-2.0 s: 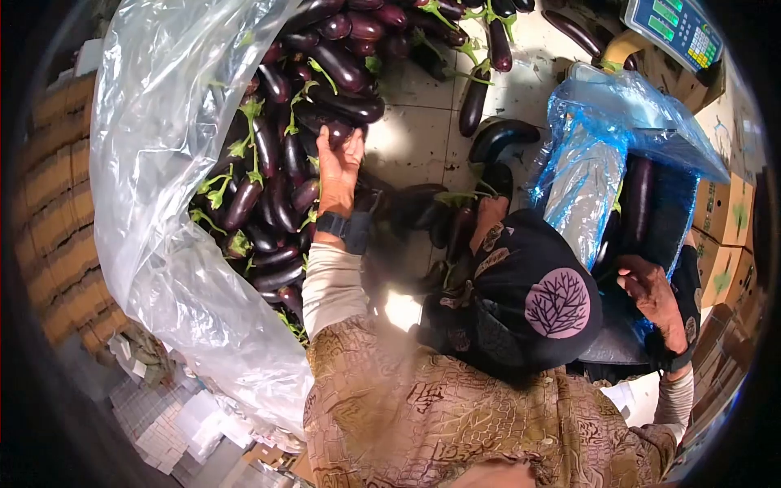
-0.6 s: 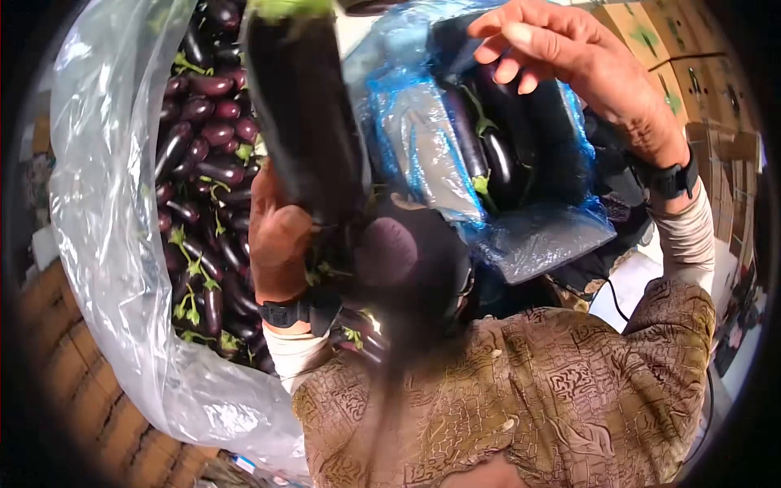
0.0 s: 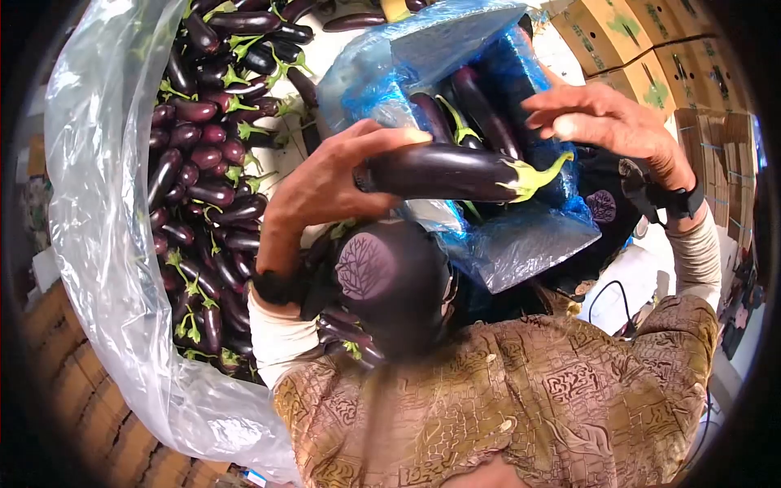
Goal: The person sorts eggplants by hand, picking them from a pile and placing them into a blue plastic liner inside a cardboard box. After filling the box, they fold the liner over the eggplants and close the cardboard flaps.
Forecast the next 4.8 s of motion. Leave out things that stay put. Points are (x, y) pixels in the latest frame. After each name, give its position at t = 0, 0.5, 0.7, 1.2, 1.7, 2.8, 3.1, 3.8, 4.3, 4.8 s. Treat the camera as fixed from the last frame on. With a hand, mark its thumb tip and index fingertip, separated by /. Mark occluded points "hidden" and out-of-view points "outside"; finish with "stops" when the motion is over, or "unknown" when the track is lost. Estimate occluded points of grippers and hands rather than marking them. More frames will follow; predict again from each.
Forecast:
long dark eggplant: (445, 172) (464, 108) (447, 104) (448, 106) (453, 112) stops
curved dark eggplant: (338, 159) (338, 159) (338, 159) (338, 159) (338, 159) (295, 175) (268, 144) (488, 121) (551, 115) (549, 132)
left hand: (393, 200)/(423, 137) (348, 130)/(348, 108) (337, 155)/(340, 139) (346, 219)/(345, 208) (282, 225)/(280, 219) (301, 195)/(309, 185) (261, 183)/(292, 151) (420, 143)/(419, 60) (430, 117)/(419, 43) (380, 124)/(379, 107)
right hand: (556, 143)/(526, 116) (467, 108)/(457, 114) (446, 121)/(471, 96) (449, 126)/(472, 85) (494, 175)/(489, 149) (484, 211)/(482, 186) (472, 194)/(464, 172) (553, 122)/(498, 108) (550, 111)/(523, 75) (555, 115)/(532, 100)

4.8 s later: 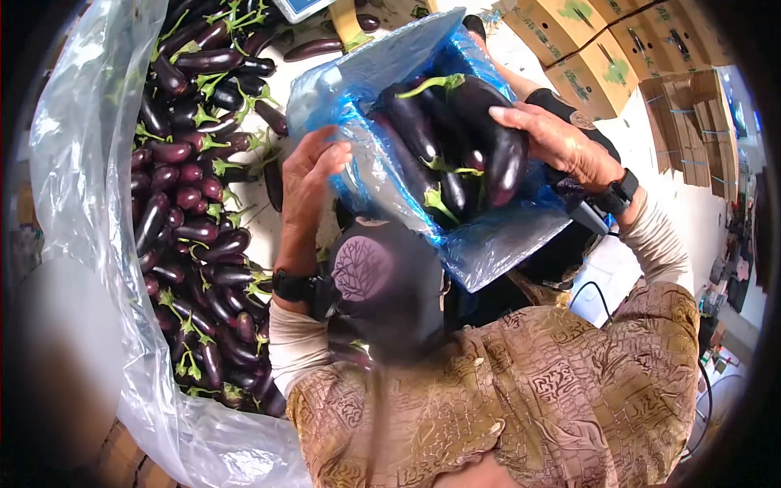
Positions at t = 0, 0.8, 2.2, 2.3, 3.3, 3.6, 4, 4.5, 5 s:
curved dark eggplant: (494, 124) (479, 139) (473, 166) (473, 158) (469, 149) (461, 96) (467, 126) (471, 111) (476, 106)
left hand: (338, 145)/(338, 129) (332, 171)/(332, 159) (347, 199)/(348, 187) (344, 207)/(345, 197) (339, 217)/(339, 209) (337, 216)/(338, 208) (349, 222)/(351, 214) (356, 226)/(360, 218) (356, 231)/(362, 222)
right hand: (498, 107)/(479, 98) (484, 174)/(496, 112) (460, 176)/(455, 116) (475, 178)/(465, 117) (503, 151)/(450, 111) (486, 159)/(457, 153) (498, 190)/(478, 181) (470, 169)/(450, 114) (488, 164)/(459, 123)

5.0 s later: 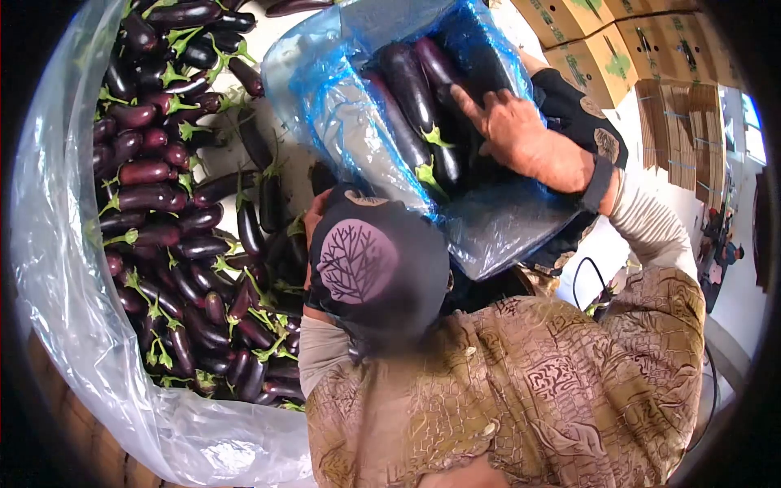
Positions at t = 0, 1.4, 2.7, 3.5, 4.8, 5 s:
curved dark eggplant: (486, 76) (480, 130) stops
long purple eggplant: hidden (243, 219) (287, 112) (390, 101) stops
short long-stemmed eggplant: hidden hidden hidden hidden (214, 159) (434, 105)
left hand: (338, 203)/(344, 193) (242, 225)/(238, 220) (255, 144)/(265, 75) (295, 179)/(293, 164) (246, 211)/(231, 156) (397, 180)/(398, 113)
right hand: (490, 139)/(463, 91) (514, 164)/(492, 130) (436, 150)/(388, 118) (424, 138)/(426, 92) (439, 99)/(405, 45) (459, 110)/(418, 18)

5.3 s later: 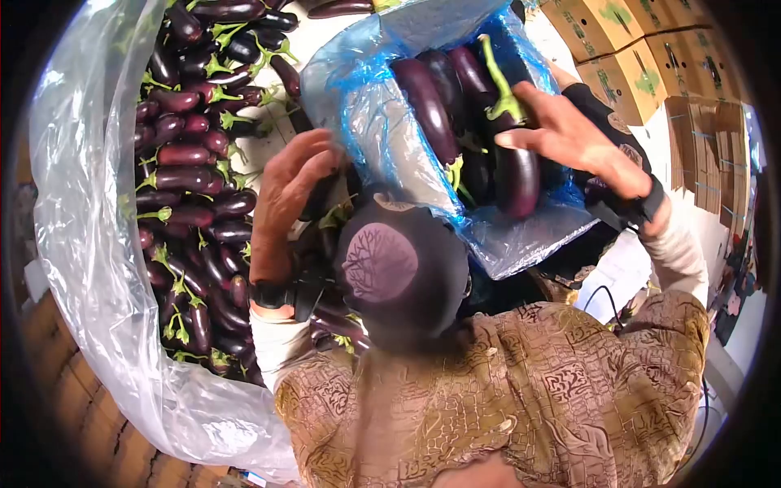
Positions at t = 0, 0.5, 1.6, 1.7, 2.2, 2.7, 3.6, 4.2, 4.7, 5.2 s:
short long-stemmed eggplant: (516, 168) (487, 165) stops
plump long-stemmed eggplant: hidden (326, 179) (488, 100) (511, 98) (481, 70) (486, 72) (486, 72) (485, 71) (500, 60) (452, 176)
left hand: (332, 161)/(335, 140) (327, 192)/(319, 175) (410, 149)/(412, 77) (372, 149)/(372, 95) (320, 176)/(314, 149) (377, 264)/(379, 192) (306, 198)/(308, 148) (315, 161)/(312, 144) (314, 175)/(312, 150) (366, 211)/(352, 99)
right hand: (505, 139)/(509, 100) (473, 145)/(485, 114) (530, 105)/(503, 83) (541, 109)/(528, 74) (486, 82)/(490, 50) (581, 58)/(575, 50) (567, 70)/(562, 67) (532, 127)/(534, 78) (571, 95)/(554, 63) (599, 171)/(568, 171)

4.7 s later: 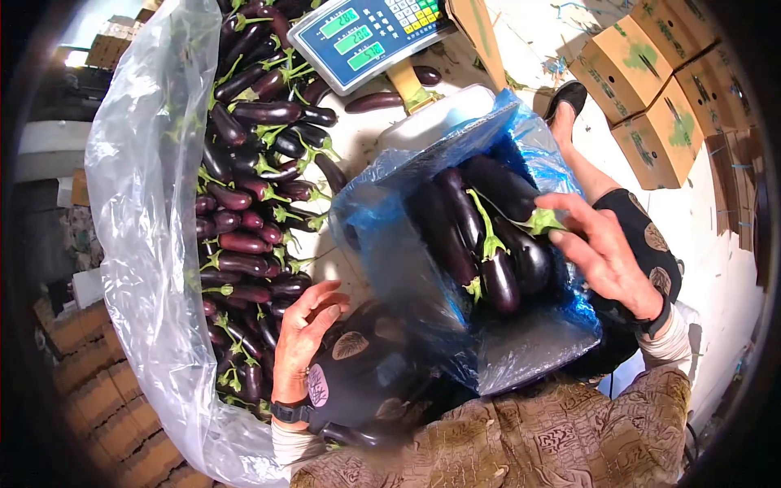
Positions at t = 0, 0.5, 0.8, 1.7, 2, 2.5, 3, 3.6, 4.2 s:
plump long-stemmed eggplant: (503, 192) (417, 350) (334, 318) hidden hidden hidden hidden hidden hidden
blue plastic liner: (470, 244) (470, 244) (470, 244) (470, 244) (470, 244) (470, 244) (470, 244) (486, 241) (481, 253)
left hand: (338, 310)/(339, 285) (364, 357)/(351, 278) (339, 341)/(327, 287) (340, 284)/(335, 280) (325, 285)/(328, 273) (327, 297)/(333, 281) (296, 278)/(292, 244) (379, 194)/(388, 157) (430, 353)/(442, 345)
right hand: (563, 239)/(547, 203) (531, 364)/(499, 364) (483, 300)/(448, 271) (584, 193)/(583, 181) (580, 198)/(578, 191) (578, 201)/(576, 191) (546, 134)/(539, 97) (523, 118)/(514, 115) (581, 259)/(577, 259)

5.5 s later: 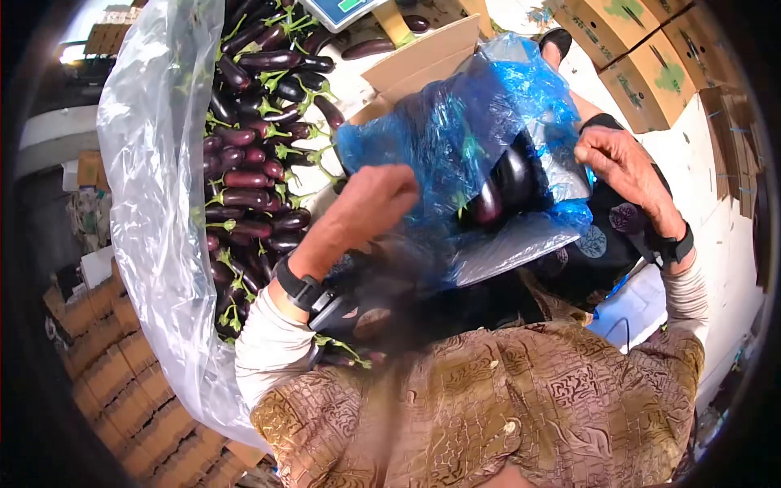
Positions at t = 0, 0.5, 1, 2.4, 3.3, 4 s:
blue plastic liner: (470, 159) (466, 156) (470, 172) (479, 187) (511, 181) (525, 182)
left hand: (411, 196)/(406, 189) (366, 134)/(342, 118) (341, 164)/(336, 166) (406, 229)/(416, 219) (457, 207)/(472, 188) (456, 192)/(466, 173)
right hand: (579, 157)/(584, 162) (522, 42)/(523, 39) (602, 158)/(594, 154) (460, 176)/(452, 172) (616, 183)/(589, 155) (597, 171)/(581, 153)

